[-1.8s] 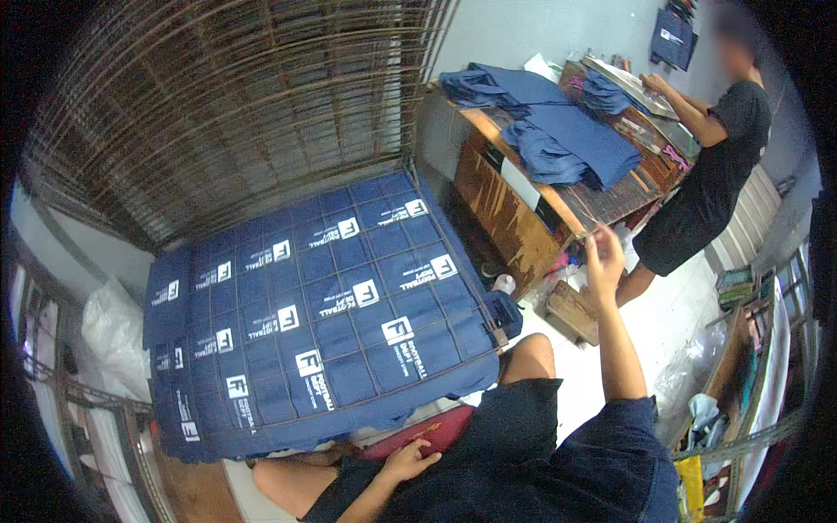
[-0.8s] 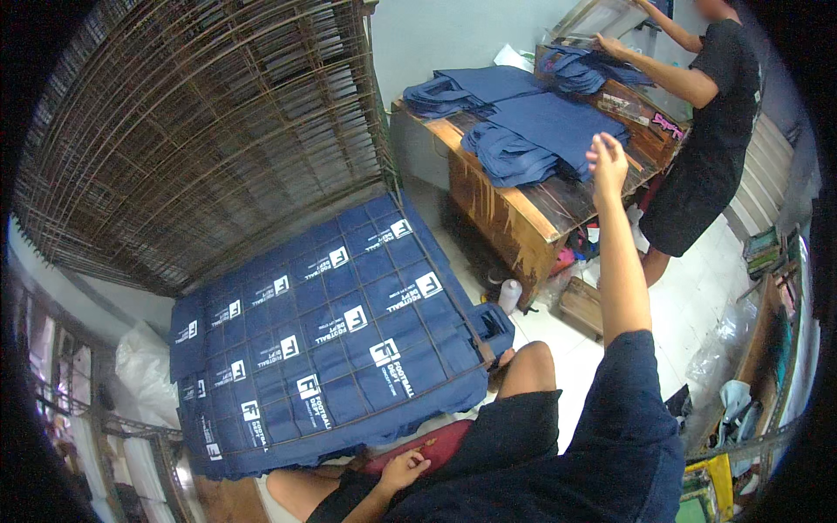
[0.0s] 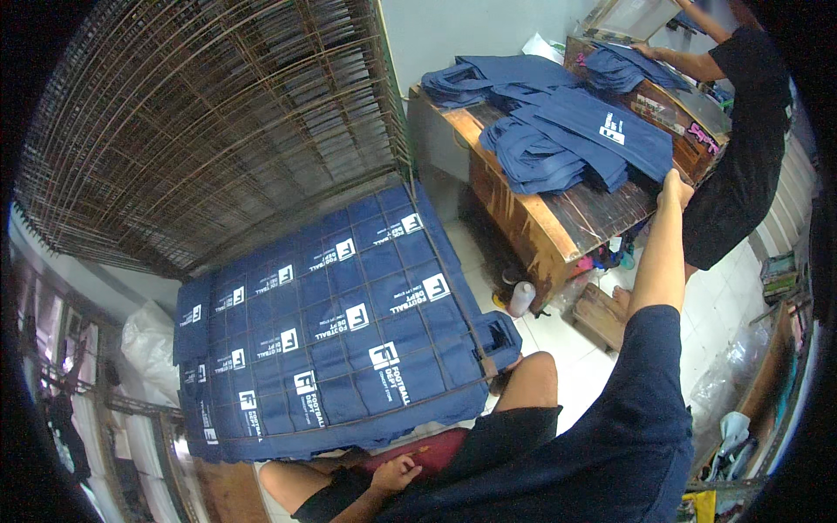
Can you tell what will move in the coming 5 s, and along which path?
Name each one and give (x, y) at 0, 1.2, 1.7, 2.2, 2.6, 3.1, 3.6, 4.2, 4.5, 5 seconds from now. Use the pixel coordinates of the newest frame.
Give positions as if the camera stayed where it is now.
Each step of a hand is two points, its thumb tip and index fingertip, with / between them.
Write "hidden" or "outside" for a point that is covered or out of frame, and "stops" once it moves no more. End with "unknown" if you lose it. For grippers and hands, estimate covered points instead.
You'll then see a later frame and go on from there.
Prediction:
navy printed tote bag: (604, 133) (366, 366) (303, 379) (207, 320) (234, 304) (233, 301) (226, 303) stops
left hand: (421, 472)/(410, 468) (372, 421)/(379, 369) (308, 435)/(278, 390) (181, 377)/(158, 362) (295, 491)/(279, 484) (293, 489)/(285, 485) (292, 487)/(287, 484) (284, 481)/(285, 481) stops
right hand: (665, 169)/(675, 184) (398, 25)/(393, 16) (408, 401)/(400, 355) (269, 347)/(262, 314) (261, 322)/(269, 295) (259, 320)/(266, 293) (254, 327)/(266, 297) (484, 248)/(500, 225) (626, 164)/(628, 160) (645, 131)/(638, 154)

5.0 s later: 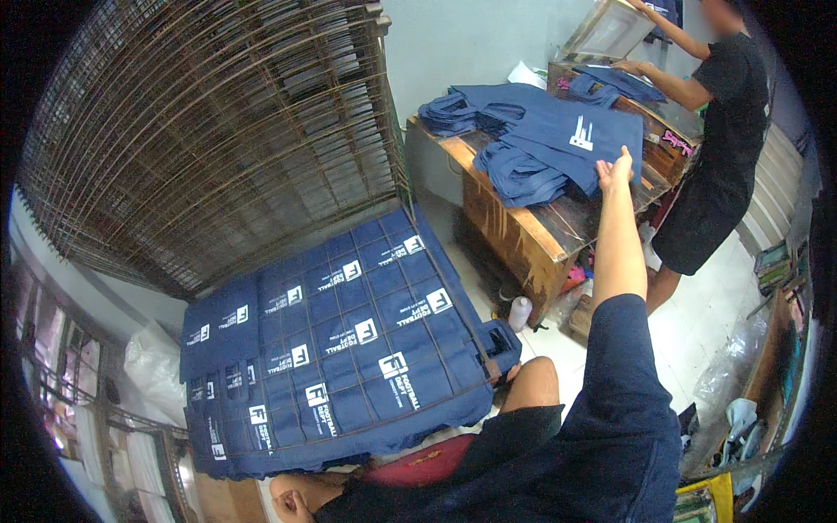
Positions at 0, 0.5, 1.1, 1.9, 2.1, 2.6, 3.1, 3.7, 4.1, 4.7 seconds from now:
navy printed tote bag: (575, 133) (576, 138) (429, 94) (366, 354) (357, 384) (260, 322) (283, 310) (279, 305) stops
left hand: (297, 491)/(293, 493) (295, 490)/(291, 491) (406, 364)/(357, 306) (347, 389)/(334, 363) (338, 409)/(327, 385) (248, 369)/(231, 348) (316, 510)/(294, 500) (318, 512)/(305, 505) stops
right hand: (622, 144)/(618, 166) (622, 157)/(628, 154) (594, 0)/outside (487, 365)/(463, 340) (456, 408)/(446, 368) (350, 349)/(346, 308) (329, 320)/(332, 293) (322, 315)/(327, 289) (321, 315)/(325, 292) (334, 315)/(339, 296)

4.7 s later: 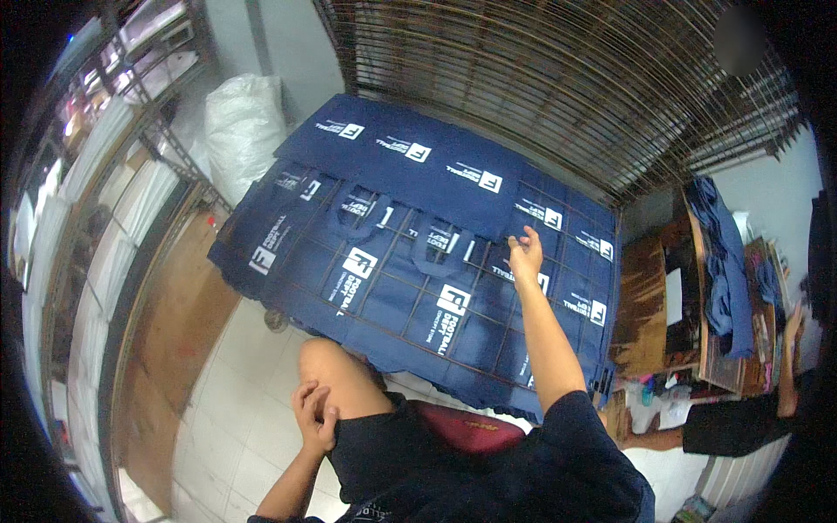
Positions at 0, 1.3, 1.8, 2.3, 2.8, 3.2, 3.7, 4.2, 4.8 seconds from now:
navy printed tote bag: hidden (750, 327) (767, 363) (777, 373) (683, 344) (593, 338) (560, 204) (540, 214) (539, 212)
left hand: (334, 408)/(325, 392) (302, 396)/(288, 379) (376, 380)/(375, 363) (632, 395)/(644, 329) (602, 378)/(610, 356) (546, 364)/(559, 322) (477, 295)/(468, 239) (370, 440)/(356, 414) (371, 441)/(359, 415)
right hand: (514, 239)/(529, 228) (746, 365)/(740, 369) unknown

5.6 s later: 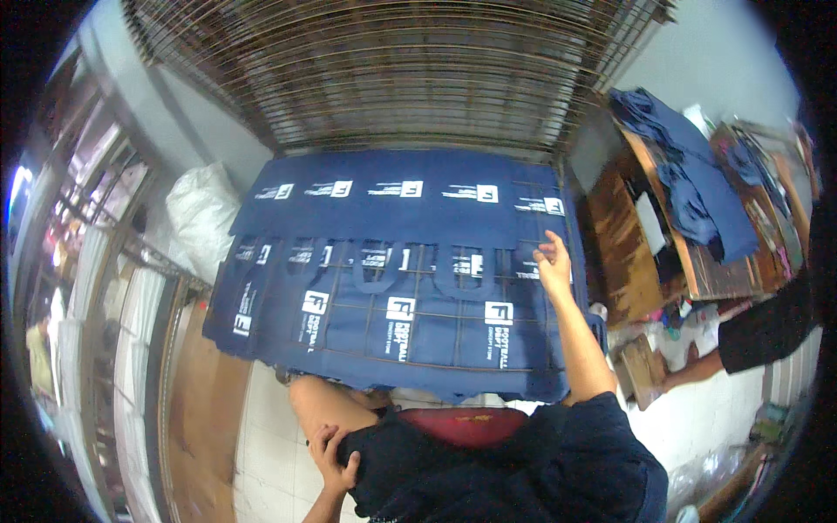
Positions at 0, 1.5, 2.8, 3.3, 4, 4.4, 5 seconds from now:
navy printed tote bag: hidden (727, 200) (578, 303) (589, 261) (538, 210) stops
left hand: (358, 453)/(344, 434) (358, 440)/(344, 421) (540, 375)/(544, 326) (562, 323)/(566, 262) (372, 443)/(351, 417) (373, 451)/(356, 432) (372, 451)/(355, 433)
right hand: (534, 253)/(545, 231) (768, 222)/(770, 220) (623, 375)/(630, 347) (633, 325)/(641, 291) (581, 250)/(587, 230) stops

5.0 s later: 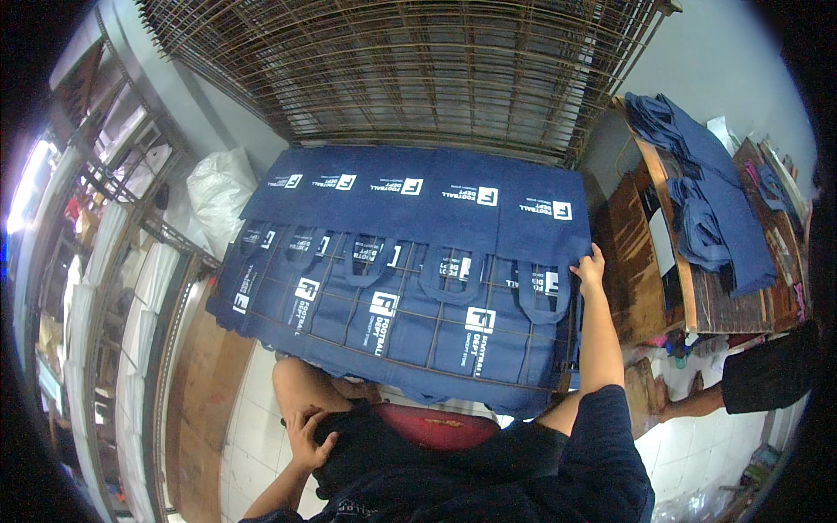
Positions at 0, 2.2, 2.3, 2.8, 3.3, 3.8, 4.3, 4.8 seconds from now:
navy printed tote bag: hidden hidden (767, 285) (348, 164) (235, 192) (249, 251) (257, 241) (260, 236)
left hand: (338, 435)/(326, 415) (557, 502)/(589, 484) (571, 485)/(621, 496) (334, 302)/(362, 285) (206, 242)/(203, 235) (248, 282)/(246, 285) (256, 284)/(251, 287) (261, 278)/(255, 285)

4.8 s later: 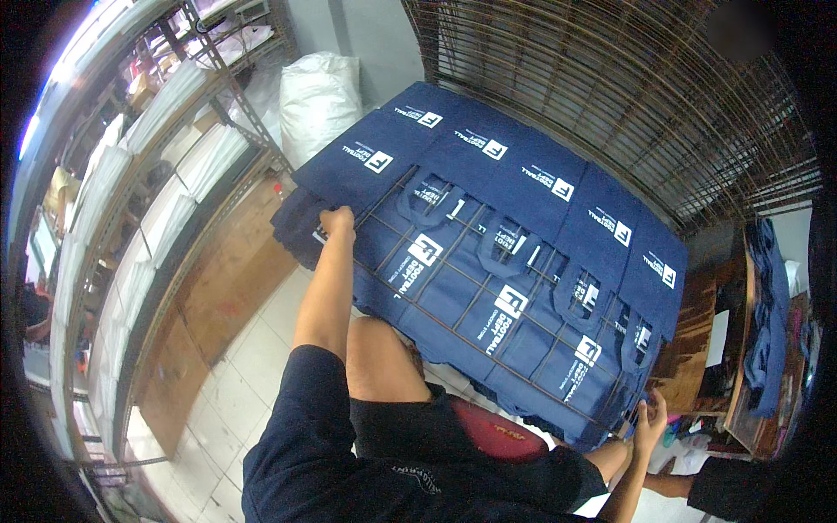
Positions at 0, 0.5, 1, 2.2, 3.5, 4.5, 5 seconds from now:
navy printed tote bag: hidden hidden hidden (751, 407) (449, 145) (423, 205) (426, 204)
left hand: (344, 208)/(331, 211) (345, 209)/(329, 211) (355, 222)/(353, 205) (496, 407)/(497, 395) (368, 215)/(413, 208) (363, 213)/(354, 196) (359, 216)/(354, 203)
right hand: (643, 404)/(653, 391) (638, 406)/(647, 394) (636, 417)/(646, 407) (725, 467)/(734, 458) (559, 170)/(553, 100) (443, 263)/(472, 240) (449, 262)/(475, 240)

